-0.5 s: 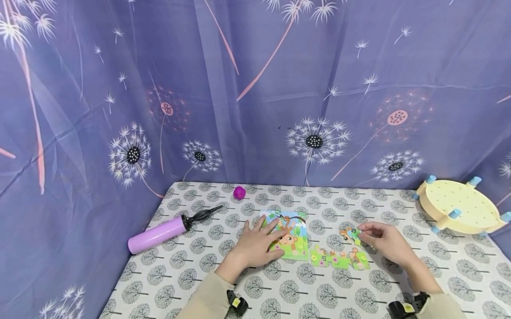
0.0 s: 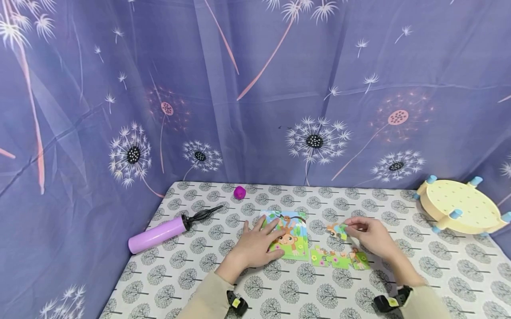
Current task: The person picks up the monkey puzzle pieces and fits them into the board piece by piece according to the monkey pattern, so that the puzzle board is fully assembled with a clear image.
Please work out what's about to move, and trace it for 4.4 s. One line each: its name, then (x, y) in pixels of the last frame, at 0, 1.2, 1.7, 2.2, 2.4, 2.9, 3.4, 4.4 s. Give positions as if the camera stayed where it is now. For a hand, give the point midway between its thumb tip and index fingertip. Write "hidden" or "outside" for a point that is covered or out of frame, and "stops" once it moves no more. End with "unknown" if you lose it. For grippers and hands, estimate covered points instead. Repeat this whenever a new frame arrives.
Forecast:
blue and orange puzzle piece: (339, 231) (296, 229) stops
right hand: (346, 227) (303, 228) (303, 228) (303, 228) (304, 229) (318, 240) (321, 258) (324, 262)

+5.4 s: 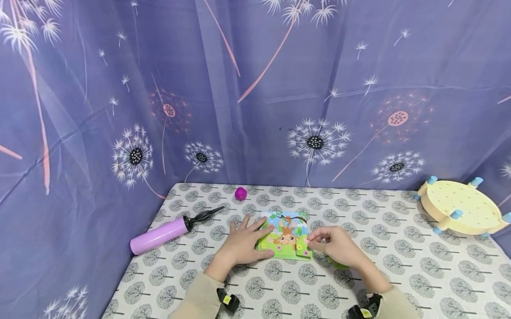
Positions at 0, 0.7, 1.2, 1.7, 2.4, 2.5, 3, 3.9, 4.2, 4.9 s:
green puzzle piece with yellow flowers: (303, 247) (271, 244) (268, 243) (270, 244) (271, 249) stops
right hand: (311, 245) (282, 242) (276, 242) (280, 241) (307, 236) (311, 235) (321, 236) (341, 245) (343, 246) (342, 258)

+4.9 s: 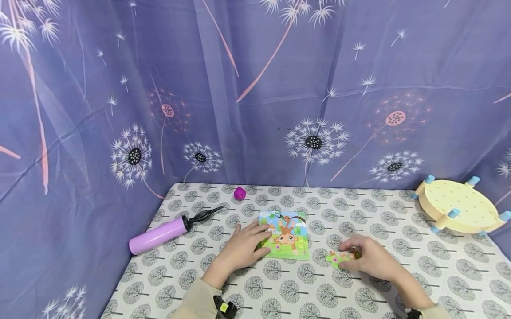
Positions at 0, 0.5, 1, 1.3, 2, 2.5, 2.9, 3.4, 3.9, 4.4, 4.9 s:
green puzzle piece with pink flower: (339, 259) (339, 259) (337, 258) (338, 258) (314, 249) (293, 245) (282, 244) (281, 244) (283, 245) (286, 249) (286, 251)
right hand: (340, 257) (341, 262) (341, 256) (342, 255) (320, 244) (298, 242) (290, 241) (287, 241) (291, 243) (293, 244) (324, 243)

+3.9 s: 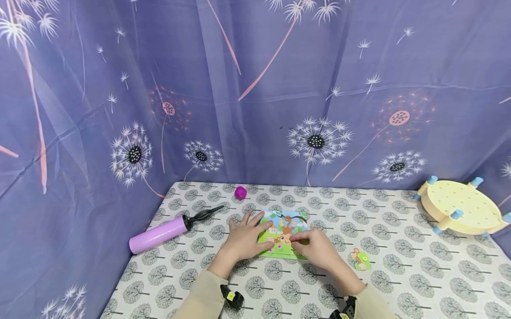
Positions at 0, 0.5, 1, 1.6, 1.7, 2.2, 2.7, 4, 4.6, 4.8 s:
green puzzle piece with monkey arm: (361, 260) (361, 260) (361, 260) (361, 260) (362, 259) (362, 260) (362, 261) (302, 246) stops
left hand: (276, 232) (282, 232) (283, 229) (289, 233) (291, 234) (295, 234) stops
right hand: (292, 243) (294, 244) (326, 243) (362, 258) (363, 260) (366, 264) (367, 259) (310, 243) (304, 242) (304, 243)

